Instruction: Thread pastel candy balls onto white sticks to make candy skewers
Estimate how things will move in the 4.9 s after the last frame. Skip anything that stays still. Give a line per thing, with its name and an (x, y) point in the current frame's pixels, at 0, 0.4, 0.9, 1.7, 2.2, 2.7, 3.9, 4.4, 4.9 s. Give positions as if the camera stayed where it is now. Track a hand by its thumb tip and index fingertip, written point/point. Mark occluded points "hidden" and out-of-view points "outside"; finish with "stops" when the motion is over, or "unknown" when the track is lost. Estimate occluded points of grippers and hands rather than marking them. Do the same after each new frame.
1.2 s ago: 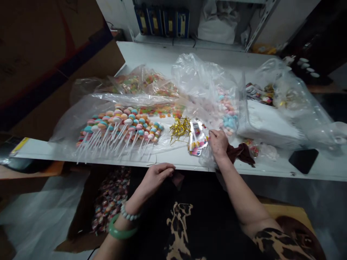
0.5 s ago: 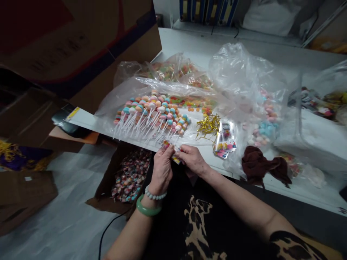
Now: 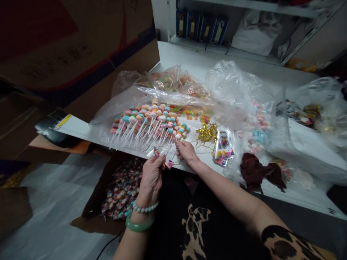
pastel candy skewer: (179, 133) (181, 132) (200, 132) (208, 142) (197, 150) (196, 157) (202, 145) (195, 145) (202, 145)
clear printed candy wrapper: (161, 157) (169, 147) (187, 121) (188, 120) (186, 144) (183, 147) (195, 157) (191, 162) (197, 158)
left hand: (167, 154)/(164, 157) (171, 146)/(170, 148) (190, 126)/(188, 128) (193, 123)/(192, 123) (196, 140)/(192, 139) (190, 148)/(192, 150) (202, 156)/(200, 155) (198, 156)/(191, 161) (203, 158)/(196, 157)
right hand: (175, 141)/(177, 148) (177, 141)/(179, 148) (201, 146)/(202, 150) (215, 155)/(214, 158) (209, 162)/(206, 165) (204, 168)/(201, 169) (203, 159)/(205, 162) (199, 162)/(199, 163) (201, 157)/(201, 164)

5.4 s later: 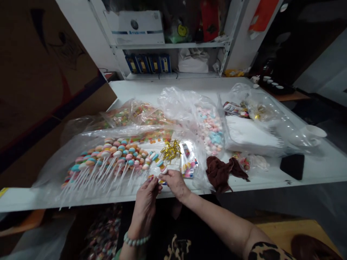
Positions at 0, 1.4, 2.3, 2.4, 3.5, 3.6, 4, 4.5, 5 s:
pastel candy skewer: (159, 162) (153, 183) (144, 184) (144, 184) (148, 180) (146, 184) (147, 181) (148, 180) (151, 178)
clear printed candy wrapper: (157, 178) (139, 182) (132, 177) (132, 177) (146, 179) (143, 183) (144, 181) (146, 180) (149, 179)
left hand: (160, 175)/(158, 177) (140, 179)/(143, 180) (126, 172)/(133, 167) (128, 170)/(135, 167) (144, 175)/(148, 174) (138, 173)/(143, 172) (144, 173)/(149, 175) (146, 174)/(152, 175) (151, 175)/(155, 176)
right hand: (159, 173)/(161, 177) (161, 193)/(162, 201) (150, 193)/(150, 197) (151, 194)/(151, 197) (153, 191)/(154, 195) (153, 194)/(154, 199) (154, 189)/(157, 191) (158, 184)/(162, 191) (157, 181)/(160, 188)

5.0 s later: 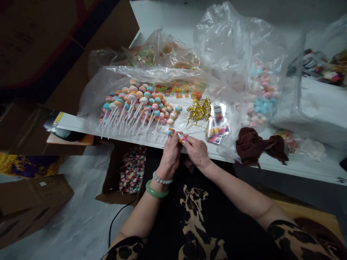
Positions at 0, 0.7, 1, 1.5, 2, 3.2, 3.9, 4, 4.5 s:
pastel candy skewer: (176, 135) (168, 129) (167, 131) (170, 132) (173, 143) (184, 134) (182, 120) stops
clear printed candy wrapper: (175, 135) (170, 130) (170, 133) (172, 133) (173, 143) (184, 135) (182, 122) (183, 121) (182, 124)
left hand: (178, 132)/(181, 134) (182, 135)/(181, 139) (185, 139)/(181, 148) (183, 136)/(184, 139) unknown
right hand: (181, 139)/(183, 146) (182, 141)/(180, 144) (188, 143)/(186, 146) (186, 148)/(181, 146) (181, 155)/(185, 162) (179, 139)/(180, 140) (187, 131)/(182, 132) (185, 133)/(180, 133) (181, 135)/(180, 131)

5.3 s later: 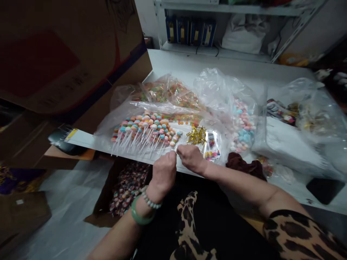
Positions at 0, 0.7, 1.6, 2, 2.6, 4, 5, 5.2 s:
pastel candy skewer: (179, 161) (174, 177) (177, 142) (190, 152) (187, 152) (185, 160) (221, 143) (229, 141)
clear printed candy wrapper: (178, 163) (173, 179) hidden hidden hidden hidden hidden hidden
right hand: (178, 155)/(177, 159) (179, 173)/(179, 175) (178, 152)/(178, 150) (197, 162)/(193, 163) (195, 163)/(193, 166) (186, 166)/(185, 165) (221, 150)/(219, 151) (226, 149)/(225, 151)

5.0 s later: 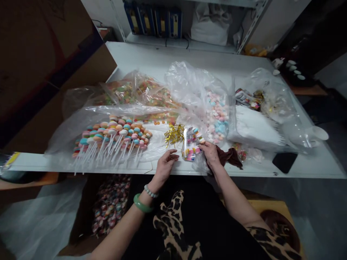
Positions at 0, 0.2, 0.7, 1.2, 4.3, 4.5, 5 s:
pastel candy skewer: (198, 137) (205, 134) (210, 134) (207, 135) hidden (148, 138) (149, 131)
clear printed candy wrapper: (190, 143) (190, 143) (190, 142) (189, 143) (159, 153) (153, 149) (150, 146)
left hand: (176, 160)/(177, 153) (185, 153)/(183, 159) (192, 147)/(189, 146) (184, 143)/(182, 149) (137, 145)/(138, 150) (131, 146)/(134, 150) (142, 144)/(142, 148)

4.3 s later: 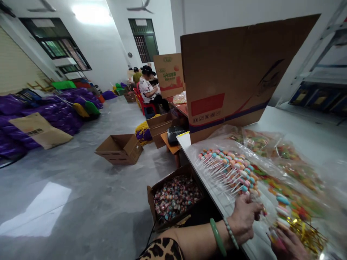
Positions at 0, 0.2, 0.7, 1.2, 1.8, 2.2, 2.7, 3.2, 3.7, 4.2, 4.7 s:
pastel candy skewer: hidden (277, 207) (290, 205) (301, 241) (288, 213) (296, 206) (280, 201) (288, 232) (277, 230) (276, 232) (300, 251)
clear printed candy wrapper: (269, 229) (265, 216) (271, 213) (255, 199) (274, 220) (271, 213) (274, 219) (255, 198) (261, 200) (258, 202) (281, 219)
left hand: (268, 204)/(259, 206) (263, 200)/(256, 202) (269, 206)/(262, 208) (260, 197)/(255, 196) (276, 214)/(268, 217) (276, 214)/(268, 213) (280, 213)/(274, 216) (253, 191)/(260, 198) (264, 196)/(261, 197) (264, 201)/(260, 200) (291, 220)/(281, 219)

